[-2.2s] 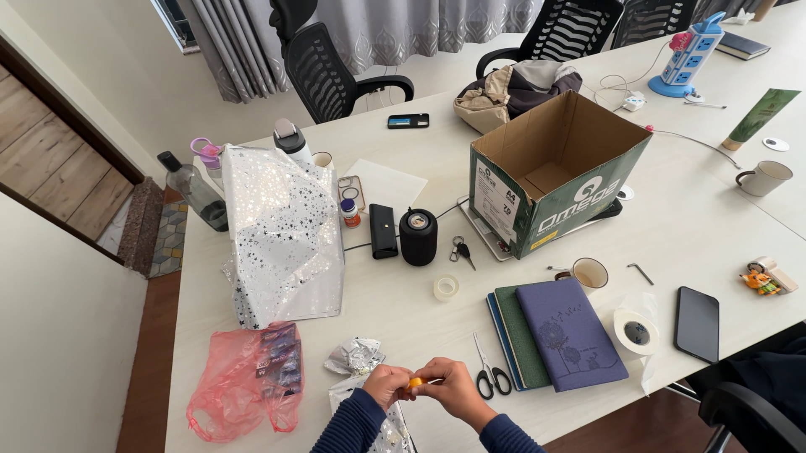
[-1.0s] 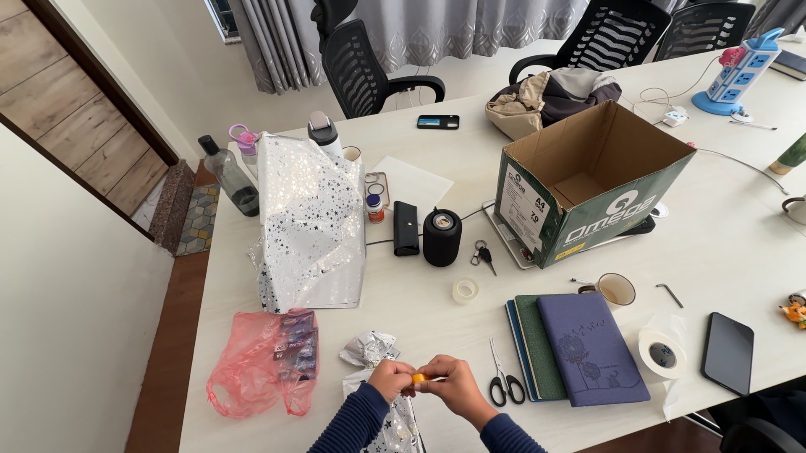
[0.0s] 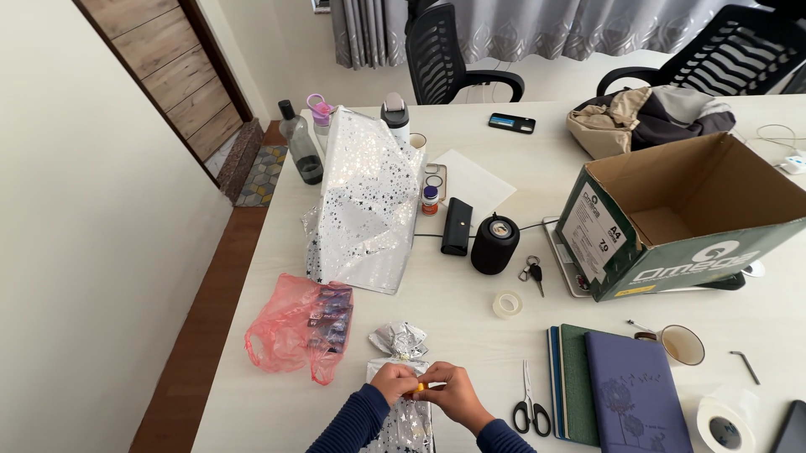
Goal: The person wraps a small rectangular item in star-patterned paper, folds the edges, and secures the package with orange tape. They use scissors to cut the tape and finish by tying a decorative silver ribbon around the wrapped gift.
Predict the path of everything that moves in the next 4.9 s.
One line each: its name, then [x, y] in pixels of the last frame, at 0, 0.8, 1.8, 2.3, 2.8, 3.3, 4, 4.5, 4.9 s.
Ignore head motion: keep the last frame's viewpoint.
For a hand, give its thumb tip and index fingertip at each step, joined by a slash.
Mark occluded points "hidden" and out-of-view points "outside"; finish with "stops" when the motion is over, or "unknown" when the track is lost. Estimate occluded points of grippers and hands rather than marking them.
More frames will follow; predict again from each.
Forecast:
orange tape roll: [421, 388] [423, 380] [427, 387] [427, 391] [425, 396] [422, 394] [431, 348] [443, 360] [467, 369]
left hand: [417, 381]/[417, 390] [419, 379]/[424, 380] [425, 386]/[426, 392] [422, 389]/[430, 388] [420, 394]/[424, 397] [418, 390]/[425, 391] [421, 370]/[432, 351] [441, 380]/[444, 355] [464, 392]/[465, 360]
right hand: [417, 396]/[413, 382] [423, 389]/[419, 376] [422, 398]/[419, 385] [425, 401]/[422, 387] [423, 408]/[418, 395] [424, 404]/[419, 392] [443, 357]/[439, 341] [454, 368]/[451, 345] [485, 372]/[476, 350]

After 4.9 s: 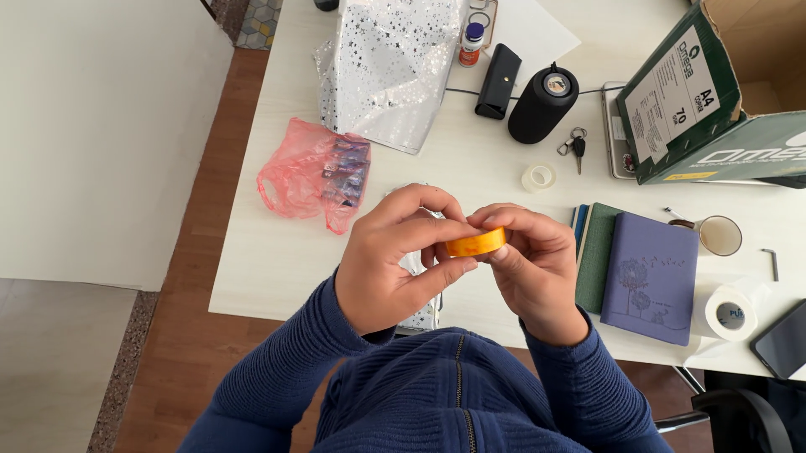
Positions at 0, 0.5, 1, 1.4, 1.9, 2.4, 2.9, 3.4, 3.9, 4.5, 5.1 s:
orange tape roll: [476, 243] [478, 229] [487, 228] [478, 228] [470, 229] [482, 237] [486, 245] [494, 263] [498, 253] stops
left hand: [469, 266]/[476, 231] [480, 253]/[474, 223] [491, 263]/[478, 230] [483, 257]/[473, 225] [475, 256]/[464, 229] [479, 269]/[475, 238] [475, 270]/[489, 238] [488, 291]/[494, 256] [497, 287]/[500, 251] [493, 282]/[493, 257] [493, 281]/[492, 246]
right hand: [495, 250]/[489, 225] [482, 234]/[489, 202] [490, 234]/[489, 203] [483, 227]/[467, 239] [476, 233]/[474, 239] [484, 236]/[480, 217] [485, 247]/[471, 229] [497, 257]/[501, 238] [494, 258]/[473, 257] [499, 261]/[484, 254] [497, 252]/[484, 236]

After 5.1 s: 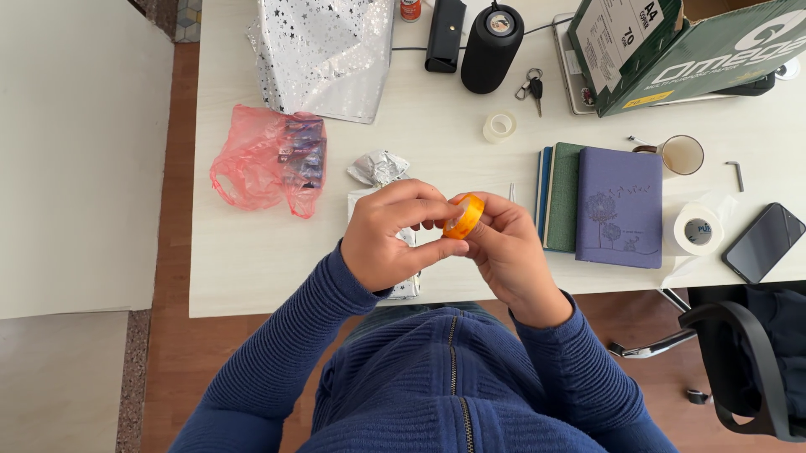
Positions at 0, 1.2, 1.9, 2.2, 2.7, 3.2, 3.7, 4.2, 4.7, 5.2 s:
orange tape roll: [462, 216] [436, 210] [431, 214] [430, 215] [428, 214] [436, 225] [440, 222] [439, 232] [435, 220] [418, 212]
left hand: [463, 249]/[456, 213] [437, 221]/[435, 199] [432, 226]/[439, 198] [428, 223]/[440, 200] [440, 234]/[432, 209] [447, 240]/[437, 221] [447, 231]/[449, 212] [456, 245]/[444, 226] [432, 222]/[427, 216] [429, 218]/[421, 200]
right hand: [466, 217]/[452, 203] [460, 221]/[438, 196] [453, 218]/[434, 205] [455, 217]/[440, 205] [452, 217]/[434, 205] [456, 226]/[440, 213] [458, 221]/[446, 217] [468, 224]/[441, 218] [450, 214]/[446, 205] [466, 203]/[455, 205]

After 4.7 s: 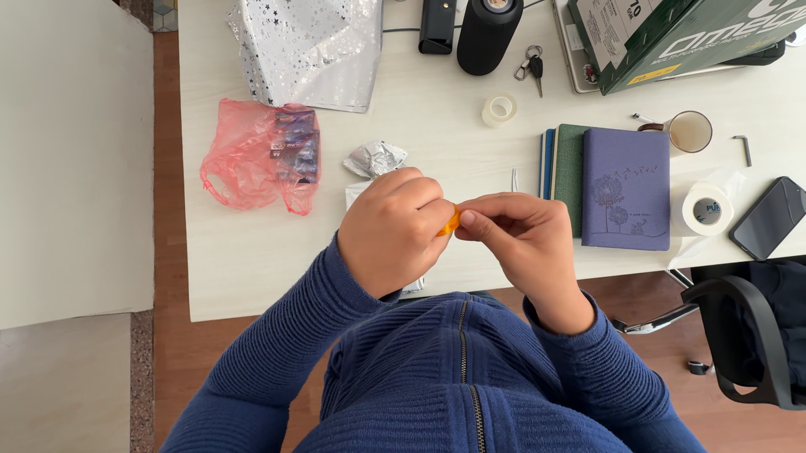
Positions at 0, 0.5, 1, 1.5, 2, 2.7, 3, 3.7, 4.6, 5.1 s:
orange tape roll: [448, 223] [430, 214] [415, 216] [384, 223] [388, 216] [409, 216] [419, 210] [430, 201] [419, 197] [409, 203]
black-handled scissors: [514, 182] [514, 182] [514, 182] [514, 182] [514, 182] [514, 182] [514, 182] [517, 200] [495, 215] [485, 218]
left hand: [446, 226]/[440, 221] [443, 222]/[433, 204] [411, 212]/[408, 220] [383, 209]/[388, 219] [377, 211]/[371, 222] [410, 208]/[405, 211] [424, 203]/[423, 206] [435, 194]/[436, 198] [420, 187]/[408, 194] [416, 187]/[405, 192]
right hand: [463, 216]/[459, 206] [480, 202]/[468, 203] [462, 201]/[454, 206] [459, 196]/[452, 203] [475, 200]/[469, 205] [505, 229]/[509, 221] [490, 242]/[507, 233] [501, 229]/[509, 229] [476, 232]/[465, 257] [473, 234]/[464, 257]

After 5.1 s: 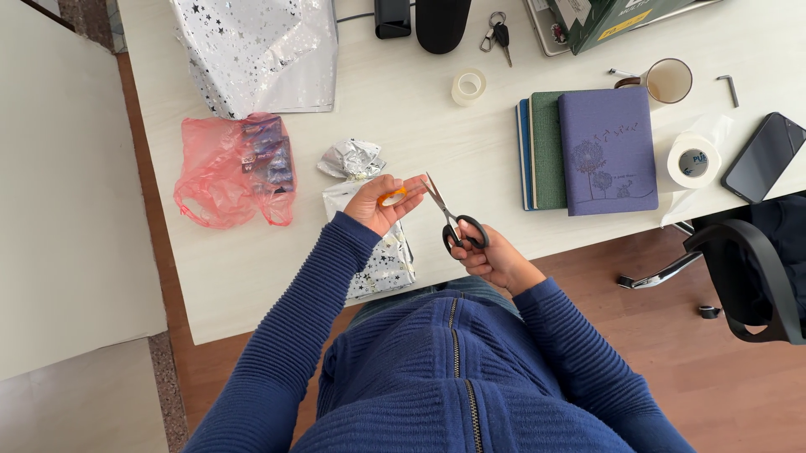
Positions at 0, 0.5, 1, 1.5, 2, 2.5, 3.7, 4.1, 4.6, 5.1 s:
orange tape roll: [393, 196] [393, 195] [377, 196] [324, 213] [334, 230] hidden hidden [313, 217] stops
black-handled scissors: [451, 219] [445, 219] [464, 216] [463, 204] [400, 217] [375, 223] [442, 173] stops
gift wrapped in silver star paper: [368, 228] [368, 228] [368, 228] [368, 228] [368, 228] [368, 228] [368, 228] [368, 228] [368, 228] [376, 200]
left hand: [397, 179]/[388, 186] [398, 180]/[388, 188] [381, 180]/[378, 187] [321, 201]/[326, 204] [337, 222]/[327, 217] [376, 215]/[374, 212] [357, 178]/[344, 144] [347, 149]/[336, 105] [350, 155]/[338, 112] [356, 173]/[358, 170]
right hand: [463, 219]/[458, 243] [451, 218]/[452, 240] [478, 219]/[483, 243] [463, 218]/[481, 221] [425, 232]/[443, 214] [410, 237]/[421, 210] [399, 172]/[402, 163] [353, 148]/[350, 134] [355, 150]/[350, 126] [370, 158]/[358, 158]

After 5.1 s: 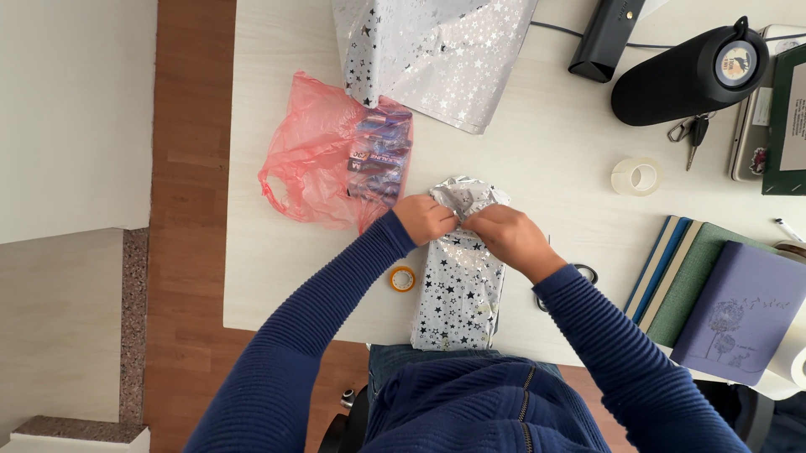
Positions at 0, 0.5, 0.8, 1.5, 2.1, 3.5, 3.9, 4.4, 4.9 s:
gift wrapped in silver star paper: [461, 268] [457, 271] [456, 274] [459, 268] [460, 270] [461, 275] [455, 281] stops
left hand: [445, 222]/[449, 219] [454, 229]/[447, 226] [449, 233]/[447, 225] [441, 220]/[448, 215] [438, 224]/[450, 223] [431, 247]/[470, 231] [446, 232]/[438, 232] [460, 239]/[454, 238] [460, 236]/[449, 235]
right hand: [479, 228]/[467, 224] [482, 242]/[468, 236] [480, 237]/[470, 235] [479, 237]/[466, 229] [480, 235]/[466, 228] [501, 250]/[484, 239] [489, 240]/[495, 244] [464, 241]/[470, 238] [465, 238]/[469, 250]

